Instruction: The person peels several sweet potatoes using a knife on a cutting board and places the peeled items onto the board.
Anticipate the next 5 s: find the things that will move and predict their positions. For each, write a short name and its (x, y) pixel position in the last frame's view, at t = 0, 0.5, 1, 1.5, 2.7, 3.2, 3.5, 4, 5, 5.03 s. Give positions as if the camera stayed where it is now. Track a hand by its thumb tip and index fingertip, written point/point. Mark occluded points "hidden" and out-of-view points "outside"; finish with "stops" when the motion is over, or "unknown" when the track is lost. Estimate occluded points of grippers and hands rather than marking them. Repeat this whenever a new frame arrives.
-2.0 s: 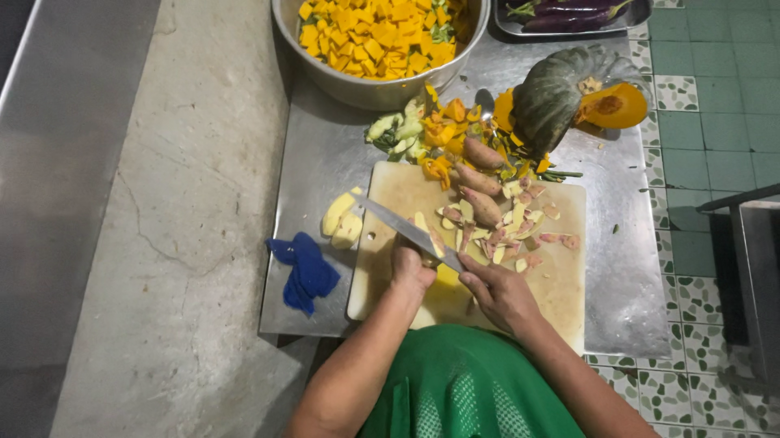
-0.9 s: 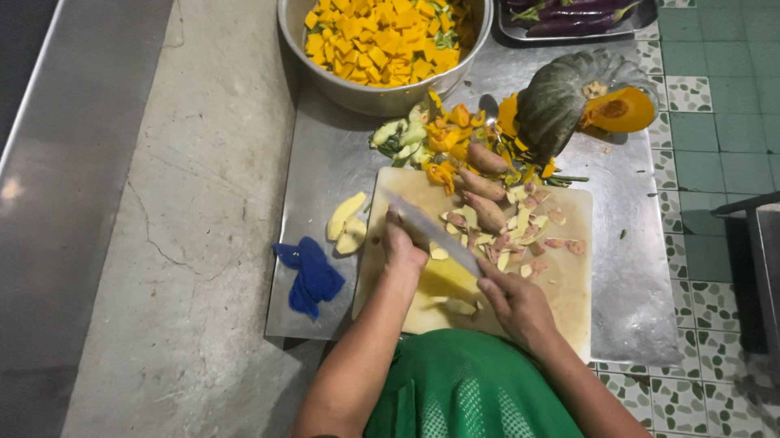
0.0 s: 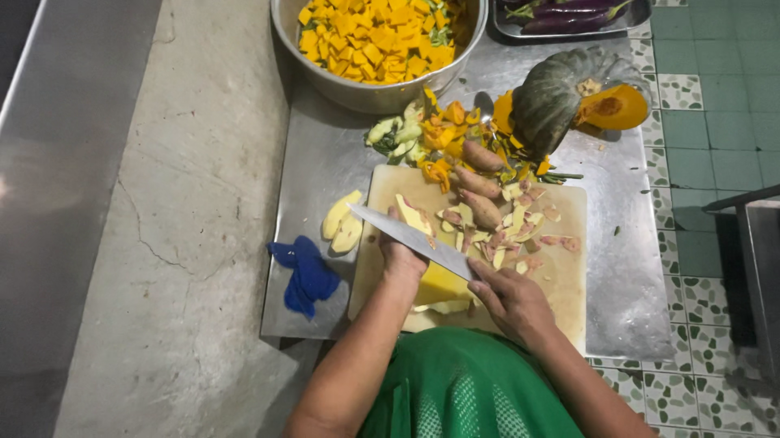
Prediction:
large kitchen knife: (429, 247) (426, 249) (444, 221) (450, 233) (422, 237) (418, 239) (455, 236) (433, 246) (420, 236) (419, 236)
plump sweet potato: (412, 223) (424, 235) (451, 267) (412, 224) (418, 236) (432, 252) (441, 265) (403, 222) (426, 250) (427, 250)
left hand: (392, 211)/(408, 207) (412, 225)/(418, 223) (447, 246)/(457, 246) (391, 201)/(408, 193) (411, 214)/(421, 222) (422, 225)/(438, 220) (433, 236)/(450, 232) (388, 202)/(399, 199) (421, 223)/(433, 215) (421, 223)/(434, 215)
right hand: (474, 288)/(473, 261) (475, 289)/(471, 261) (473, 252)/(468, 237) (486, 274)/(482, 256) (467, 274)/(464, 250) (466, 275)/(462, 251) (469, 261)/(457, 247) (475, 287)/(473, 261) (464, 272)/(459, 248) (464, 271)/(459, 248)

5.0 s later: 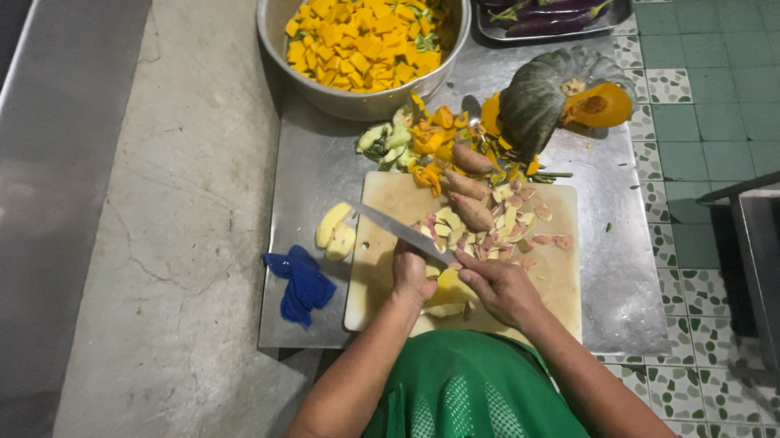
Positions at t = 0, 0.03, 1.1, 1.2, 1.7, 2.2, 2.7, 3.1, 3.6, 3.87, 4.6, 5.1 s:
large kitchen knife: (417, 240) (416, 240) (470, 237) (437, 242) (421, 237) (417, 233) (481, 218) (457, 226) (416, 262) (410, 263) (406, 253) (405, 267)
plump sweet potato: (424, 253) (425, 253) (416, 243) (411, 232) (431, 252) (440, 257) (423, 253) (393, 235) (385, 226) (381, 229) (410, 241) (401, 230)
left hand: (418, 227)/(430, 218) (419, 226)/(431, 219) (401, 221)/(415, 208) (397, 214)/(406, 201) (428, 216)/(434, 220) (437, 228)/(444, 231) (411, 233)/(428, 232) (367, 221)/(385, 220) (355, 202)/(374, 200) (357, 211)/(369, 208) (391, 227)/(406, 221) (377, 209)/(397, 204)
right hand: (462, 274)/(456, 251) (461, 273)/(456, 250) (484, 273)/(485, 248) (477, 284)/(475, 261) (462, 276)/(459, 251) (462, 272)/(458, 247) (496, 236)/(486, 258) (486, 261)/(483, 282) (464, 297)/(454, 268) (463, 298)/(454, 268) (451, 290)/(443, 262) (457, 302)/(450, 275)

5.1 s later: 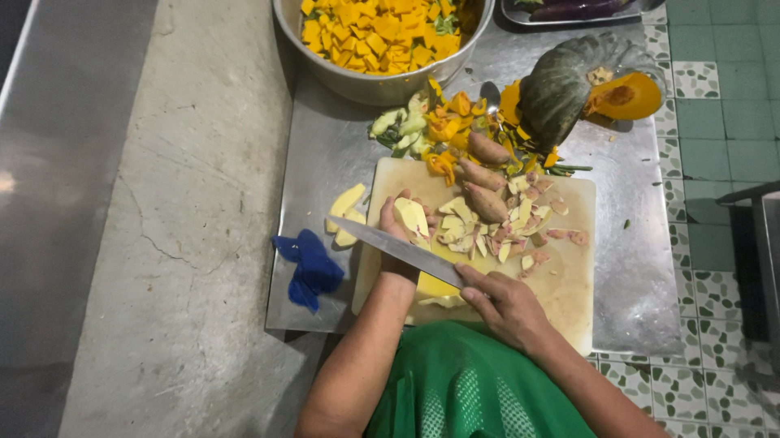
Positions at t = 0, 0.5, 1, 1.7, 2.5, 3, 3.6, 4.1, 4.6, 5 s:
large kitchen knife: (414, 257) (403, 248) (493, 209) (469, 317) (509, 261) (492, 234) (462, 235) (486, 241) (469, 233) (485, 233)
plump sweet potato: (411, 219) (425, 227) (423, 230) (346, 189) (338, 188) stops
tapered sweet potato: (485, 202) (485, 202) (485, 202) (485, 202) (512, 206) (451, 238) (439, 240) (440, 234) (441, 233) (423, 228)
long strip of peel: (442, 302) (442, 302) (442, 302) (450, 304) (477, 257) (494, 228) stops
left hand: (388, 197)/(408, 192) (406, 210)/(422, 207) (402, 203)/(424, 200) (379, 226)/(357, 185) (502, 212)/(494, 188) (446, 248)/(431, 235) (445, 250)/(433, 230) (451, 244)/(430, 223) (452, 244)/(434, 228) (422, 221)/(414, 211)
right hand: (467, 294)/(461, 266) (456, 287)/(454, 254) (516, 245)/(499, 270) (501, 342)/(497, 335) (542, 275)/(537, 274) (538, 283)/(524, 249) (493, 286)/(486, 252) (526, 294)/(517, 258) (508, 286)/(495, 251) (502, 281)/(499, 252)

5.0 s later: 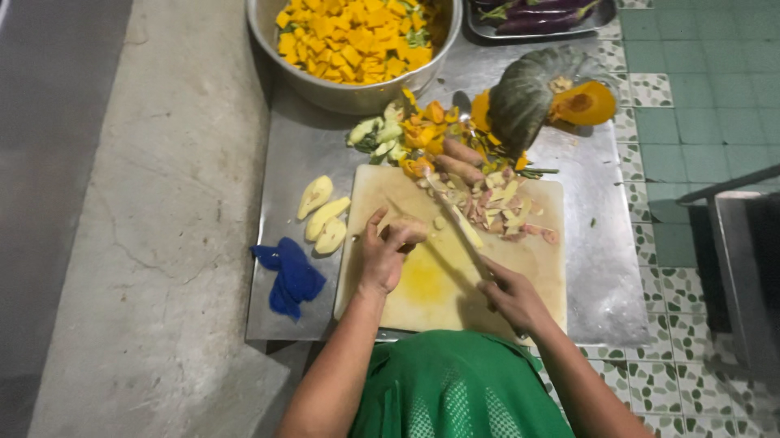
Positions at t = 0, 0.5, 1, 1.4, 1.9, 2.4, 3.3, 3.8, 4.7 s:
large kitchen knife: (466, 238) (452, 245) (444, 254) (439, 245) (455, 226) (440, 246) (443, 247) (434, 252) (438, 233)
tapered sweet potato: (406, 232) (399, 217) (405, 215) (426, 242) (456, 259) (428, 239) (401, 228) (410, 228) (434, 250)
left hand: (405, 226)/(396, 218) (377, 192)/(397, 188) (377, 198)/(402, 202) (423, 221)/(427, 222) (445, 233)/(456, 240) (417, 219)/(423, 223) (379, 205)/(396, 207) (399, 212)/(414, 218) (427, 226)/(438, 223)

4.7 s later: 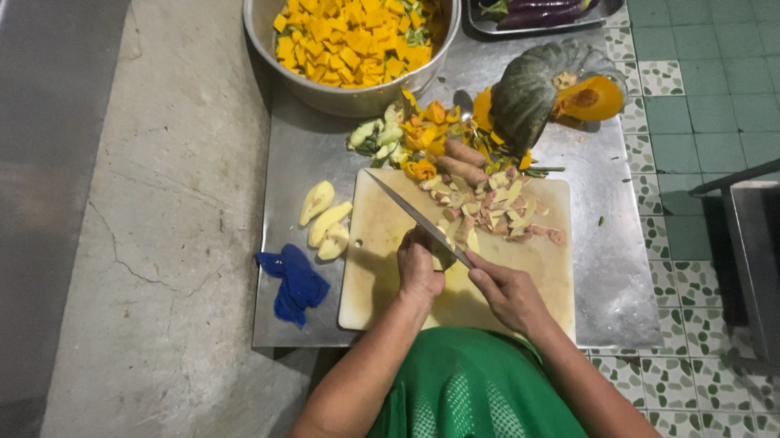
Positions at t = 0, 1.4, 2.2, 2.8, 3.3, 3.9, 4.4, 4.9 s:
large kitchen knife: (435, 231) (427, 238) (424, 242) (446, 233) (428, 251) (424, 252) (443, 221) (457, 212)
tapered sweet potato: (433, 248) (425, 240) (422, 238) (413, 233) (397, 222) (410, 235) (443, 256) (447, 250)
left hand: (424, 224)/(435, 220) (415, 220)/(424, 225) (410, 228)/(417, 227) (395, 212)/(412, 212) (367, 206)/(395, 209) (388, 213)/(406, 223) (424, 229)/(442, 232) (424, 223)/(445, 228)
right hand: (473, 277)/(470, 255) (465, 278)/(467, 253) (464, 280)/(464, 255) (478, 271)/(473, 254) (470, 287)/(470, 261) (464, 285)/(462, 258) (475, 259)/(471, 241) (478, 248)/(469, 237)

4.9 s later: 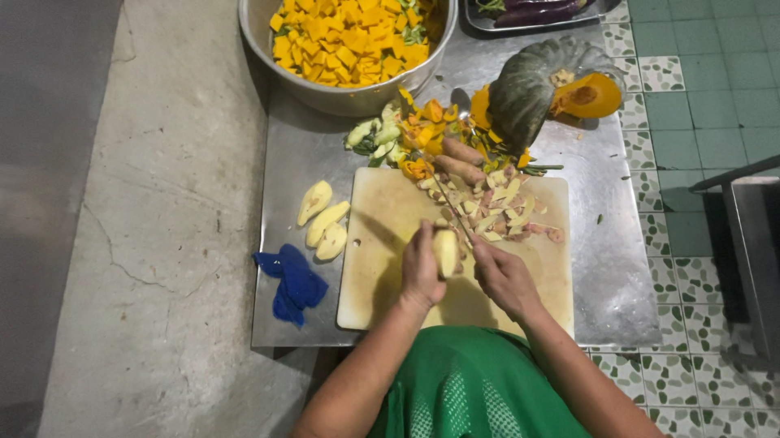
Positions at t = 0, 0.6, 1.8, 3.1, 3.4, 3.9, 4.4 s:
large kitchen knife: (456, 213) (421, 257) (421, 228) (418, 252) (423, 228) (448, 208) (415, 253)
tapered sweet potato: (446, 252) (396, 227) (432, 257) (396, 225) (439, 262) (457, 263) (397, 224)
left hand: (423, 225)/(444, 230) (375, 210)/(391, 218) (416, 230)/(427, 230) (373, 212)/(394, 216) (420, 235)/(430, 232) (437, 233)/(454, 238) (375, 211)/(390, 216)
right hand: (478, 249)/(468, 238) (465, 292)/(465, 264) (457, 269)/(457, 248) (462, 289)/(463, 262) (462, 269)/(461, 245) (474, 246)/(466, 266) (462, 289)/(461, 262)

